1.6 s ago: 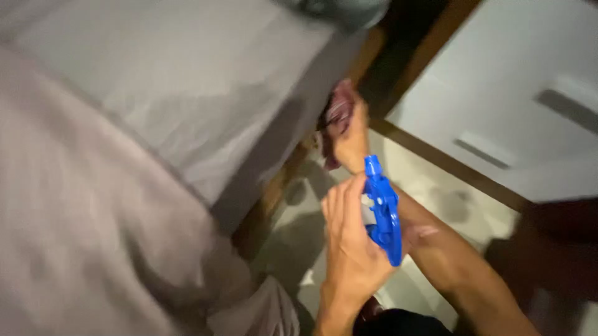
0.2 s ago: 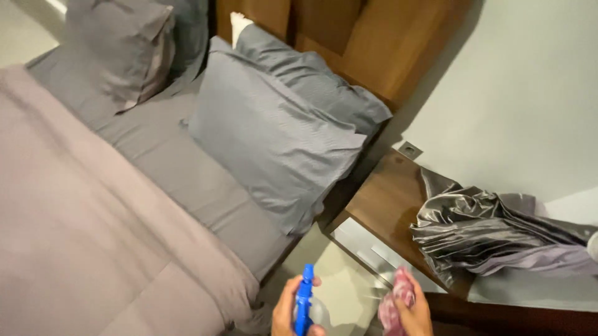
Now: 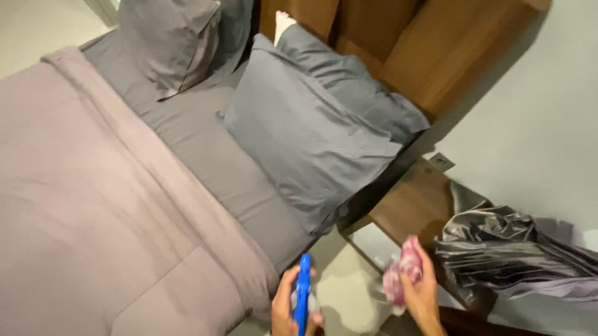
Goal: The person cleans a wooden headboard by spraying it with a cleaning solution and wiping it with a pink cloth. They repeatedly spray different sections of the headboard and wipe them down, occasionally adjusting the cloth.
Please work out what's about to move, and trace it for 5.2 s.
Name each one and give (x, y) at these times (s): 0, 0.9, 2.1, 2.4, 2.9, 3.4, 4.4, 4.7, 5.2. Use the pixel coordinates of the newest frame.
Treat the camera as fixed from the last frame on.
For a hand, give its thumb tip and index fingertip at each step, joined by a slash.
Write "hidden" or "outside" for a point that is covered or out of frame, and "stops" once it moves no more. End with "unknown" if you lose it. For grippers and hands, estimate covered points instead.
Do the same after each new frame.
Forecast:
white spray bottle with blue trigger: (305, 301) (350, 54) outside outside outside outside outside outside (408, 7)
pink striped cloth: (404, 271) (404, 37) outside outside outside outside (465, 133) (472, 122) (464, 122)
left hand: (321, 316)/(297, 267) (375, 72)/(351, 42) outside outside outside outside outside/(436, 14) outside/(423, 21) outside/(431, 35)
right hand: (400, 271)/(412, 243) (389, 64)/(404, 14) outside outside (384, 2)/outside outside (474, 139)/(503, 129) (478, 129)/(510, 117) (472, 127)/(506, 118)

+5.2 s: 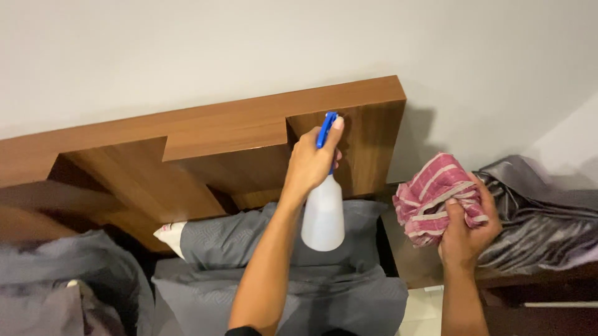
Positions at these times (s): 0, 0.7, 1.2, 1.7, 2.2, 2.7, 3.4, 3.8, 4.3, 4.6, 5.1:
white spray bottle with blue trigger: (324, 187) (191, 97) (191, 84) (170, 97) stops
pink striped cloth: (437, 200) (394, 146) (317, 110) (315, 101) (329, 115) (312, 118) (333, 112) (310, 120) (315, 148) (341, 129) (350, 128)
left hand: (339, 120)/(337, 145) (161, 25)/(180, 38) (182, 30)/(173, 29) (313, 111)/(297, 87) (357, 100)/(330, 87) (332, 106)/(310, 95) (358, 85)/(339, 81) (331, 110)/(311, 93) (334, 145)/(320, 125) (362, 128)/(351, 105) (324, 140)/(335, 116)
right hand: (450, 202)/(470, 177) (395, 143)/(413, 116) (289, 115)/(300, 88) (311, 96)/(304, 80) (402, 85)/(383, 88) (408, 84)/(389, 88) (413, 86)/(392, 89) (398, 98)/(398, 87) (374, 111)/(370, 94) (382, 114)/(378, 95) (322, 141)/(343, 108)

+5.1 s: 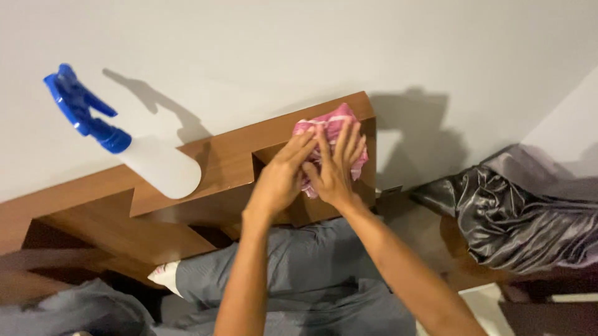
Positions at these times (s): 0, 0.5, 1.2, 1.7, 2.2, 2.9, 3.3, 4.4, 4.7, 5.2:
pink striped cloth: (332, 147) (346, 155) (334, 170) (304, 150) (325, 180) (366, 169) (331, 134) (329, 196) (360, 157) (286, 131)
left hand: (304, 166)/(313, 137) (280, 146)/(270, 126) (272, 141)/(267, 128) (268, 142)/(260, 129) (275, 141)/(264, 134) (273, 140)/(262, 137) (269, 143)/(255, 135) (268, 156)/(244, 132) (266, 156)/(242, 130) (272, 155)/(247, 131)
right hand: (304, 162)/(322, 127) (313, 157)/(347, 136) (310, 173)/(332, 153) (271, 163)/(283, 139) (308, 185)/(311, 162) (376, 152)/(401, 151) (302, 121)/(326, 100) (315, 210)/(299, 203) (348, 177)/(325, 173) (252, 139)/(241, 123)

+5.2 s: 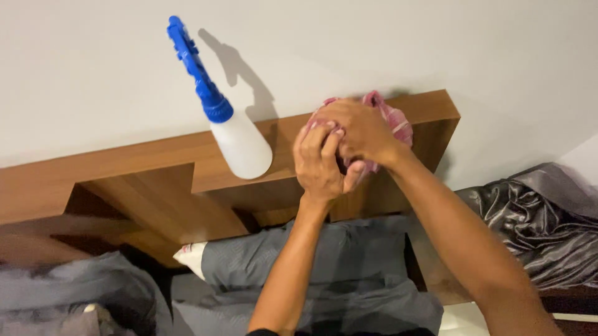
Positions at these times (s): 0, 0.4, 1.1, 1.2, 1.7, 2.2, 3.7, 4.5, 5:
white spray bottle with blue trigger: (223, 117) (223, 117) (253, 195) (258, 229) (270, 267) (296, 261) (119, 105) (131, 91) (116, 91)
pink striped cloth: (364, 131) (366, 127) (371, 123) (373, 125) (373, 124) (372, 122) (374, 122) (298, 121) (230, 129)
left hand: (362, 155)/(337, 128) (263, 116)/(165, 82) (239, 147)/(234, 133) (236, 187)/(241, 162) (263, 216)/(265, 219) (304, 208)/(296, 221) (72, 59)/(94, 52) (157, 103)/(97, 81) (153, 123)/(90, 102)
right hand: (326, 135)/(317, 118) (343, 108)/(340, 84) (343, 109)/(342, 86) (343, 109)/(341, 87) (345, 110)/(340, 86) (345, 108)/(340, 85) (359, 106)/(356, 88) (266, 130)/(255, 121) (198, 139)/(194, 127)

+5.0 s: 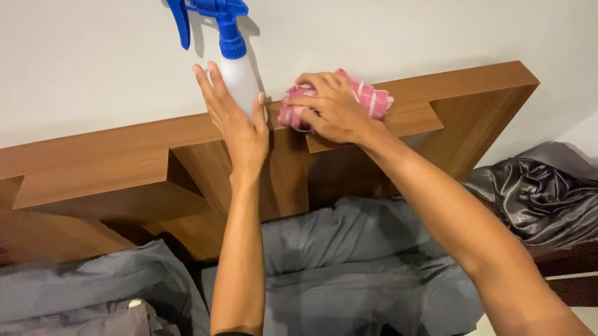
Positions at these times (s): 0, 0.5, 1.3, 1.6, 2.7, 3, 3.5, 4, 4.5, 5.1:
white spray bottle with blue trigger: (235, 59) (210, 61) stops
pink striped cloth: (335, 103) (392, 98) (429, 80) (360, 104) (384, 120) (336, 108) (340, 113) (337, 111) (337, 108) (341, 107)
left hand: (261, 96)/(210, 70) (363, 93)/(340, 66) (461, 81)/(418, 55) (385, 96)/(349, 86) (412, 124)/(381, 97) (362, 98)/(330, 82) (365, 102)/(331, 89) (356, 99)/(326, 87) (357, 95)/(325, 82) (363, 94)/(330, 76)
right hand: (301, 114)/(291, 103) (362, 97)/(358, 76) (484, 61)/(473, 59) (469, 80)/(465, 73) (427, 93)/(428, 82) (418, 93)/(435, 83) (435, 94)/(426, 84) (431, 96)/(422, 87) (435, 96)/(427, 87) (436, 97)/(431, 88)

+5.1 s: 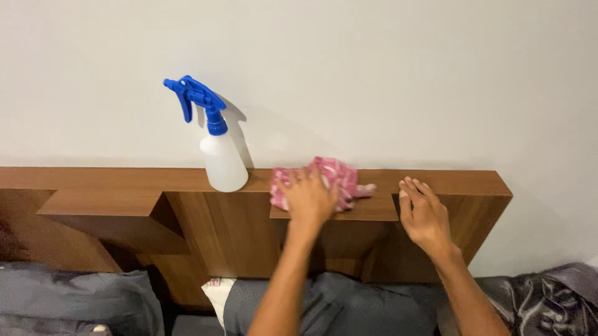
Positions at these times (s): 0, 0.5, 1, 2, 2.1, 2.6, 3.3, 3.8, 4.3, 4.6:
pink striped cloth: (318, 186) (333, 185) (346, 193) (354, 203) (346, 204) (315, 224) (323, 223) (352, 224) (349, 224) (367, 231)
left hand: (338, 179)/(312, 159) (353, 177)/(328, 159) (359, 185)/(334, 165) (362, 207)/(362, 186) (353, 216)/(356, 193) (318, 225)/(321, 219) (336, 222)/(330, 211) (368, 226)/(359, 212) (368, 230)/(360, 215) (378, 227)/(370, 220)
right hand: (403, 193)/(403, 184) (404, 191)/(404, 181) (403, 193)/(402, 182) (395, 217)/(398, 199) (390, 218)/(398, 198) (387, 215)/(387, 204) (391, 233)/(418, 199) (395, 237)/(401, 190) (405, 223)/(405, 183) (406, 212)/(413, 192)

